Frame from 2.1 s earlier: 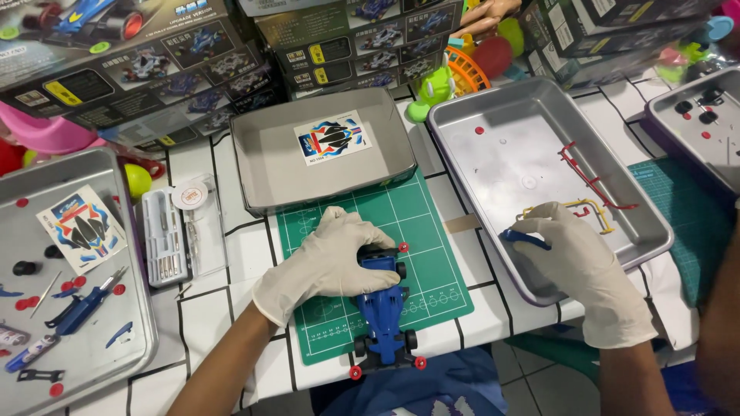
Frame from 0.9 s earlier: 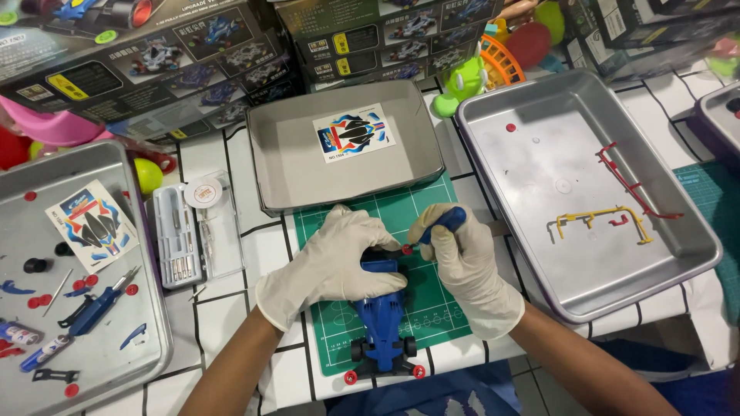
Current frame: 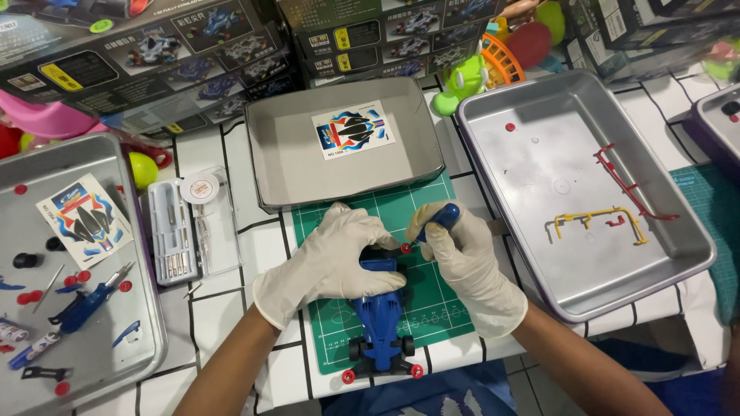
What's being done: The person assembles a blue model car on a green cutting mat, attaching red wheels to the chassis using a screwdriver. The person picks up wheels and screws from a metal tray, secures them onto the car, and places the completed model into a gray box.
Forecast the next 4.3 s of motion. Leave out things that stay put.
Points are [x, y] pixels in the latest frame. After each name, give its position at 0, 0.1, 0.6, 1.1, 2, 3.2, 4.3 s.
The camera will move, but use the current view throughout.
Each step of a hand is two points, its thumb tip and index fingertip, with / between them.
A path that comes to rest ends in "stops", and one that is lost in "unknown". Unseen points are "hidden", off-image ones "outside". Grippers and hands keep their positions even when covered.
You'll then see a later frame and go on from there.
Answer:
blue-handled screwdriver: [437, 224] [438, 225] [432, 225] [436, 228] stops
right hand: [429, 219]/[417, 222] [428, 221]/[419, 225] [426, 225]/[418, 214] [425, 228]/[414, 221] [416, 231]/[425, 239] [416, 242]/[421, 235] [428, 232]/[418, 227]

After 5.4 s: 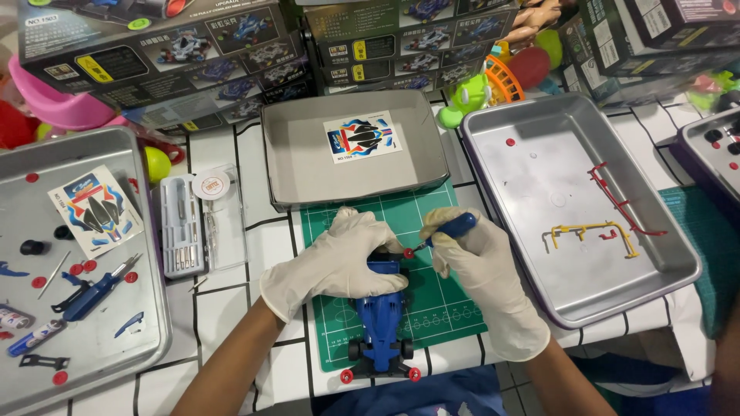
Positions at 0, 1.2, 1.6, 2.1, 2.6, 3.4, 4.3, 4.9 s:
blue model car: [380, 317] [379, 316] [381, 319] [396, 305] [393, 310] [395, 314] [388, 301] [384, 295]
blue-handled screwdriver: [446, 232] [446, 235] [575, 249] [549, 249] [540, 250] [553, 259] stops
small red roller wheel: [510, 142] [510, 142] [510, 142] [510, 142] [510, 142] hidden [388, 229] [360, 238]
left hand: [397, 287]/[390, 260] [400, 285]/[384, 262] [408, 289]/[399, 254] [409, 262]/[402, 242] [412, 275]/[404, 240] [385, 278]/[354, 230] [356, 250]/[360, 244] [355, 249]/[352, 246]
right hand: [432, 233]/[433, 225] [427, 226]/[434, 237] [555, 242]/[559, 238] [543, 263]/[553, 261] [542, 266]/[567, 268] [513, 148]/[509, 137] [398, 235]/[383, 222] [368, 242]/[357, 230]

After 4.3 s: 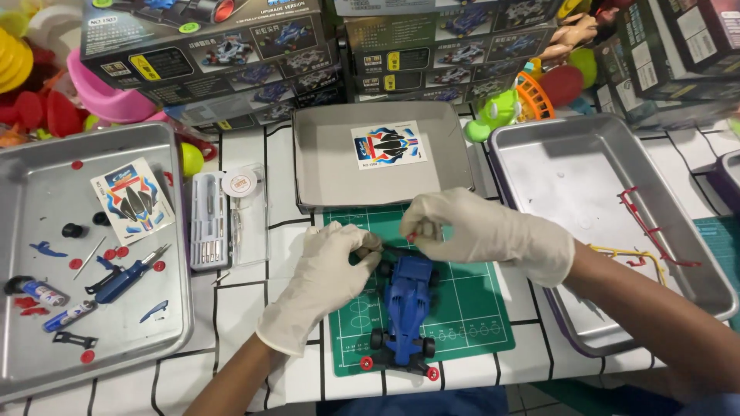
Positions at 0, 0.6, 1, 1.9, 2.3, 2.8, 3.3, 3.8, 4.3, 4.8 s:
blue model car: [407, 310] [403, 304] [403, 304] [405, 307] [410, 314] [418, 316] [432, 311] [423, 306] [415, 297] [415, 298]
small red roller wheel: [412, 238] [383, 245] [381, 246] [383, 247] [384, 246] [387, 252] stops
left hand: [377, 257]/[381, 251] [376, 255]/[372, 252] [378, 255]/[370, 251] [383, 258]/[379, 247] [378, 258]/[382, 243] [386, 319]/[385, 311] [413, 326]/[403, 318] [381, 268]/[375, 252] [383, 257]/[363, 262] [380, 257]/[359, 264]
right hand: [421, 245]/[407, 231] [389, 250]/[380, 237] [387, 251]/[380, 240] [449, 227]/[430, 222] [553, 197]/[539, 185] [542, 203]/[529, 192] [505, 231]/[498, 202] [395, 247]/[381, 227] [383, 251]/[369, 236] [384, 247]/[368, 234]

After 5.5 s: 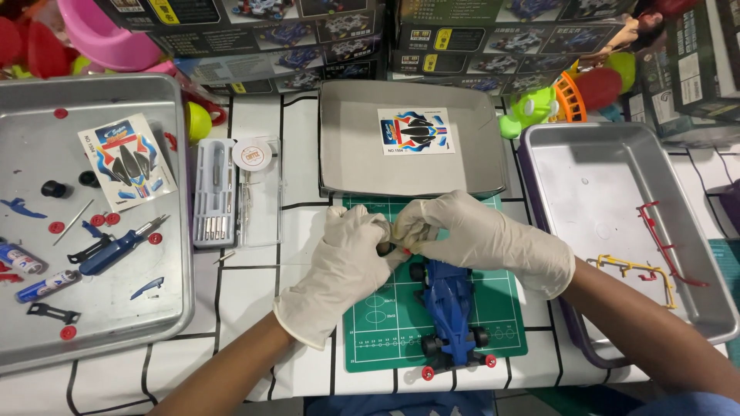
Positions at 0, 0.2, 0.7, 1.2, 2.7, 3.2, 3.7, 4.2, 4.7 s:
blue model car: [449, 305] [450, 305] [448, 307] [448, 310] [450, 312] [453, 310] [468, 308] [466, 306] [462, 294]
blue-handled screwdriver: [589, 288] [589, 288] [589, 288] [589, 288] [589, 288] [587, 283] [586, 278] [464, 207] [435, 212]
left hand: [404, 251]/[378, 256] [403, 254]/[377, 257] [401, 249]/[381, 254] [399, 251]/[385, 253] [398, 250]/[392, 250] [418, 261]/[410, 251] [418, 257]/[415, 253] [420, 253]/[416, 252] [411, 249]/[397, 248]
right hand: [413, 247]/[396, 233] [414, 248]/[396, 233] [414, 245]/[408, 233] [416, 245]/[409, 243] [415, 247]/[405, 240] [595, 278]/[595, 241] [595, 292]/[594, 285] [477, 214]/[464, 195] [438, 214]/[430, 205]

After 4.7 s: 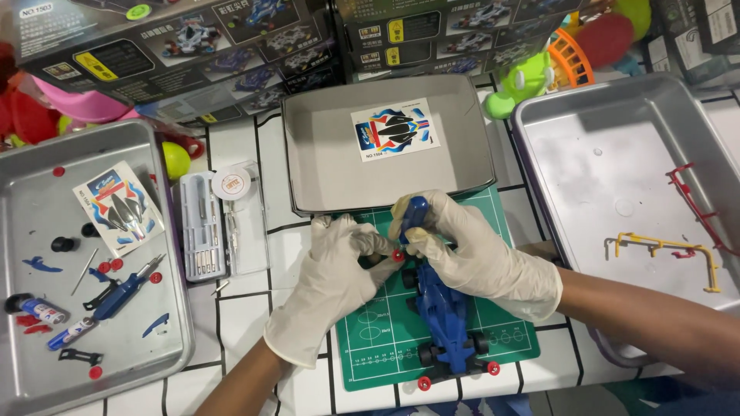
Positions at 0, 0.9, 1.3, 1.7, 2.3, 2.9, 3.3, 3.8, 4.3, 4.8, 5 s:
blue-handled screwdriver: [412, 220] [397, 239] [400, 241] [405, 242] [400, 245] [403, 248] [397, 236] [397, 243] [396, 247] [401, 232] [402, 236]
right hand: [405, 228]/[397, 219] [394, 246]/[379, 233] [394, 255]/[385, 244] [395, 255]/[386, 247] [388, 258]/[385, 256] [380, 255]/[369, 258] [373, 259]/[370, 247] [380, 251]/[371, 252] [375, 264]/[383, 253] [388, 248]/[372, 240] [383, 249]/[383, 247]

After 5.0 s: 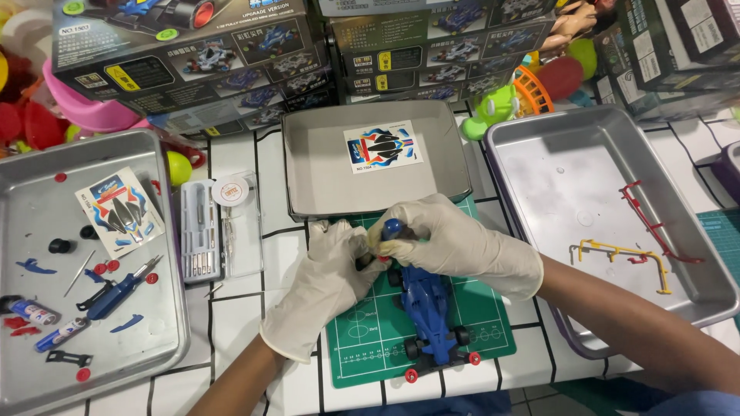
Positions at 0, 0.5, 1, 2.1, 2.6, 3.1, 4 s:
blue model car: [427, 304] [426, 302] [426, 303] [433, 317] [433, 317] [435, 322] [443, 314]
blue-handled screwdriver: [391, 231] [382, 232] [384, 235] [578, 271] hidden hidden hidden
small red roller wheel: [384, 258] hidden hidden [392, 267] [392, 267] [396, 267] [418, 251]
gray cardboard box: [376, 159] [376, 159] [376, 159] [376, 159] [379, 163] [374, 163] [374, 183]
left hand: [380, 265]/[361, 265] [380, 266]/[361, 271] [379, 268]/[362, 266] [362, 271]/[359, 247] [335, 232]/[323, 217] [327, 237]/[325, 229] [325, 265]/[325, 260]
right hand: [374, 242]/[373, 240] [361, 255]/[365, 237] [376, 251]/[374, 236] [561, 284]/[592, 289] [477, 274]/[460, 243] [437, 300]/[427, 259] [444, 298]/[441, 263]

